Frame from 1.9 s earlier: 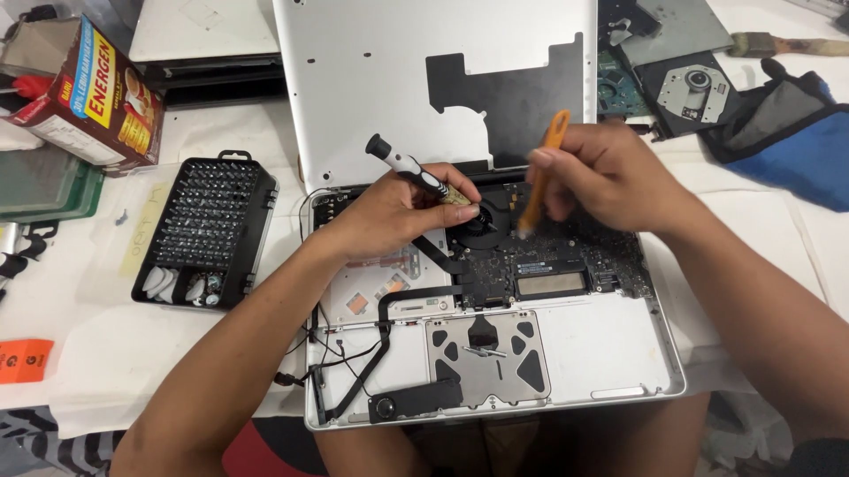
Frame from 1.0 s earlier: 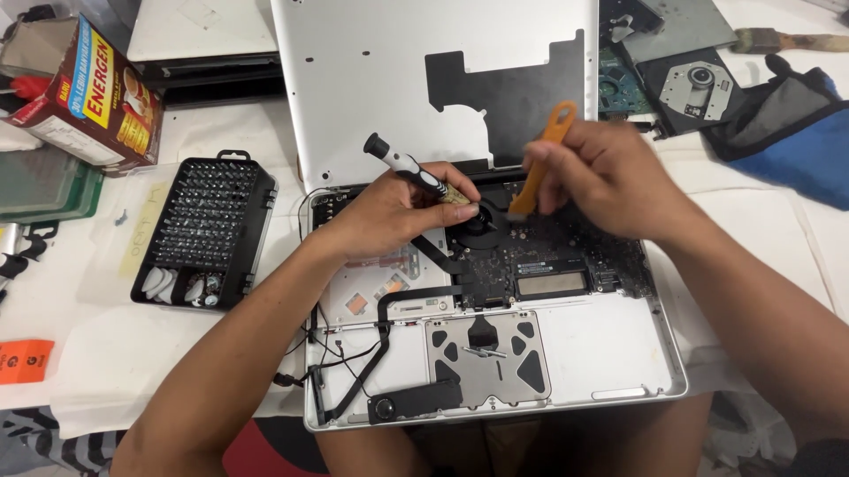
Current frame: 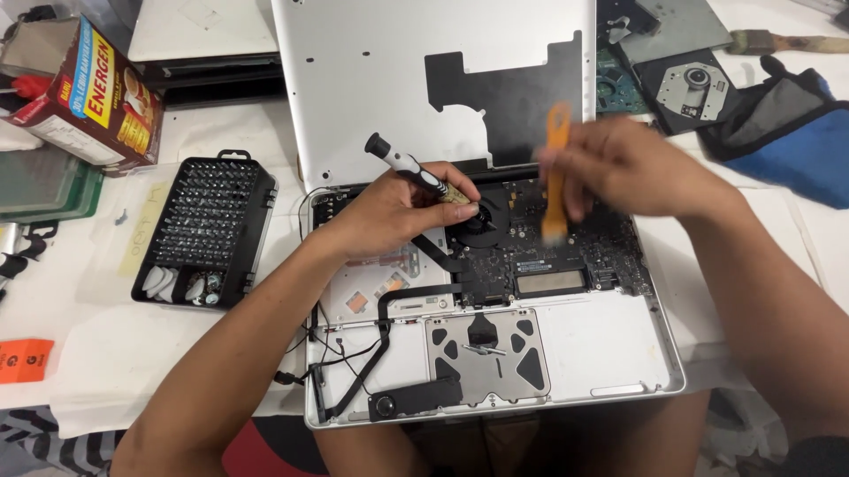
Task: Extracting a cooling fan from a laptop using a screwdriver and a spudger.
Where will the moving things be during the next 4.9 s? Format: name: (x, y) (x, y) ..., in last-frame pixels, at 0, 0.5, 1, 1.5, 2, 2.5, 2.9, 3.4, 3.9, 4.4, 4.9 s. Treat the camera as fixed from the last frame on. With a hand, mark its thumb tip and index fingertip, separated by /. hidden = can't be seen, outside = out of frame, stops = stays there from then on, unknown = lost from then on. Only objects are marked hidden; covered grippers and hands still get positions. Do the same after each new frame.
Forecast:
small orange brush: (556, 174) (582, 158) (581, 198) (605, 152) (613, 220) (624, 189) (596, 205) (551, 171) (516, 240) (507, 217) (510, 259)
right hand: (546, 158)/(552, 196) (565, 144)/(578, 187) (561, 190)/(587, 234) (588, 133)/(604, 181) (600, 214)/(642, 254) (603, 185)/(630, 221) (578, 201)/(596, 235) (533, 160)/(544, 193) (504, 243)/(512, 263) (499, 221)/(491, 233) (496, 268)/(486, 279)

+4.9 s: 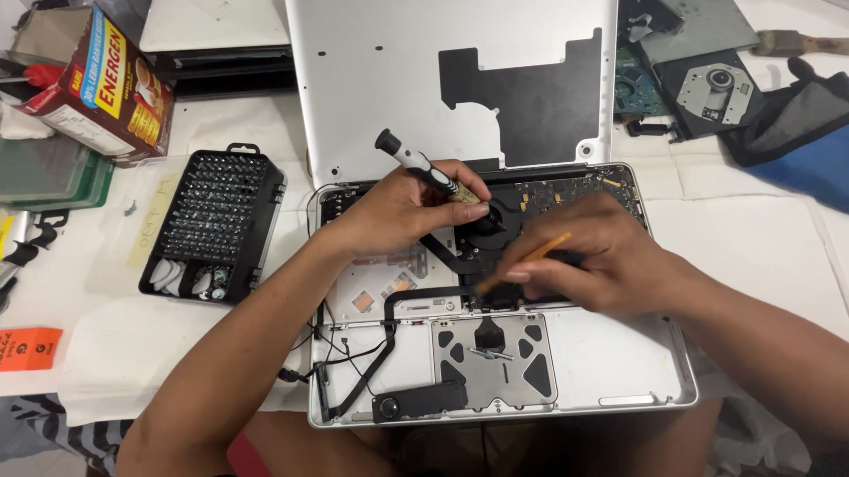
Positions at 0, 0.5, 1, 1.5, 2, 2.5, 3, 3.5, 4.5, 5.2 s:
black and white precision screwdriver: (432, 174) (432, 173) (433, 176) (432, 178) (431, 179) (415, 165) (412, 166) (409, 163) (392, 146) (410, 164)
small orange brush: (523, 262) (526, 271) (536, 211) (545, 190) (544, 189) (545, 190) (536, 205) (538, 205) (542, 175) (543, 190)
left hand: (485, 210)/(491, 201) (489, 208)/(494, 198) (485, 212)/(493, 203) (484, 215)/(490, 207) (484, 214)/(490, 205) (474, 191)/(480, 186) (473, 188)/(481, 184) (469, 179)/(476, 173) (450, 152)/(458, 158) (468, 185)/(473, 179)
right hand: (508, 271)/(497, 282) (504, 282)/(499, 295) (527, 210)/(517, 225) (536, 182)/(530, 199) (536, 179)/(530, 192) (537, 182)/(529, 199) (528, 205)/(515, 215) (531, 205)/(516, 216) (537, 177)/(525, 188) (532, 183)/(526, 207)

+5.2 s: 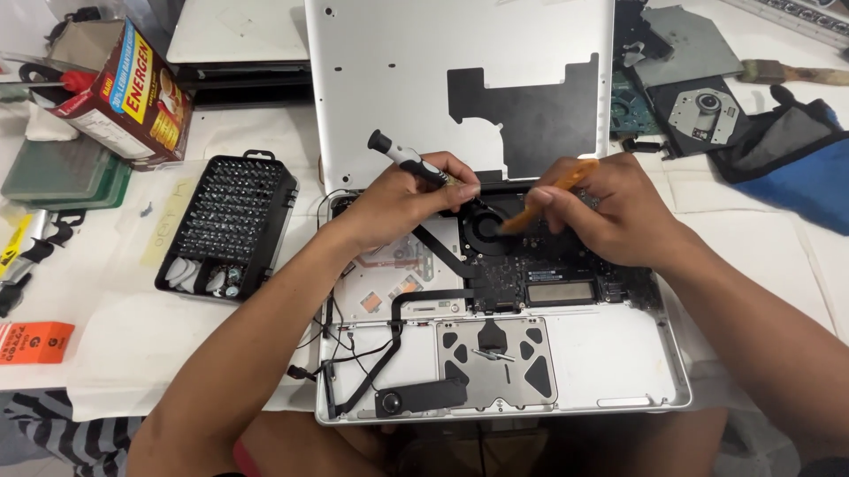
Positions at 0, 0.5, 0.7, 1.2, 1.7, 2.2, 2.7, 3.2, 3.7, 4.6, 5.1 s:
small orange brush: (547, 196) (557, 182) (566, 178) (557, 182) (552, 181) (552, 183) (551, 184) (551, 184) (551, 186) (553, 185) (563, 185)
right hand: (536, 190)/(530, 212) (549, 174)/(535, 190) (552, 168)/(545, 193) (552, 172)/(540, 195) (550, 174)/(531, 189) (547, 174)/(529, 191) (546, 175)/(528, 191) (546, 175)/(529, 192) (545, 175)/(529, 194) (546, 176)/(531, 195) (555, 170)/(543, 201)

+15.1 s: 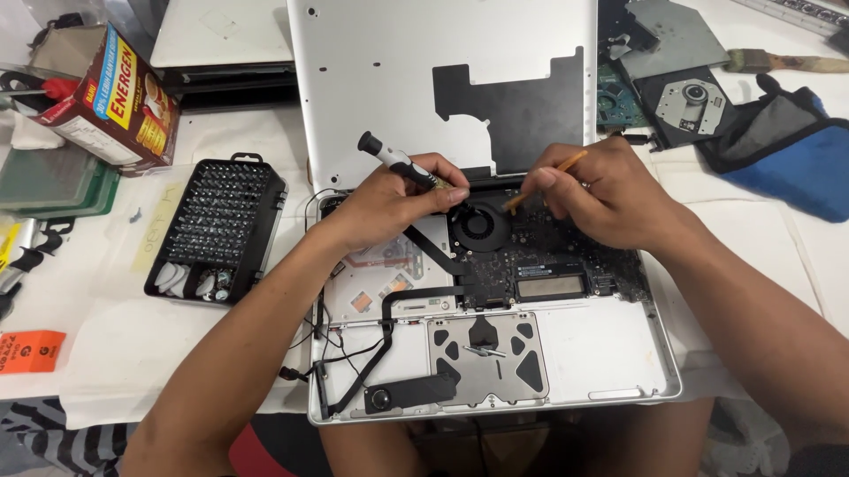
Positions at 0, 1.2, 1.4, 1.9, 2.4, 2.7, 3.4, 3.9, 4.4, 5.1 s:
black and white precision screwdriver: (411, 171) (412, 172) (412, 172) (412, 171) (412, 172) (412, 171) (412, 172) (412, 172) (414, 164) (473, 129)
small orange brush: (545, 180) (550, 177) (550, 184) (550, 182) (549, 181) (549, 182) (550, 180) (557, 178) (562, 169) (591, 141)
left hand: (463, 193)/(467, 187) (462, 192)/(466, 188) (463, 193)/(467, 188) (460, 195)/(464, 189) (462, 195)/(466, 189) (463, 193)/(467, 187) (463, 194)/(467, 187) (461, 196)/(465, 189) (472, 182)/(474, 177) (526, 170)/(519, 172)
right hand: (537, 166)/(531, 197) (539, 164)/(531, 194) (537, 165)/(536, 201) (536, 166)/(534, 198) (535, 165)/(534, 198) (535, 166)/(532, 197) (536, 166)/(527, 195) (544, 156)/(544, 192) (558, 139)/(553, 175) (585, 113)/(571, 153)

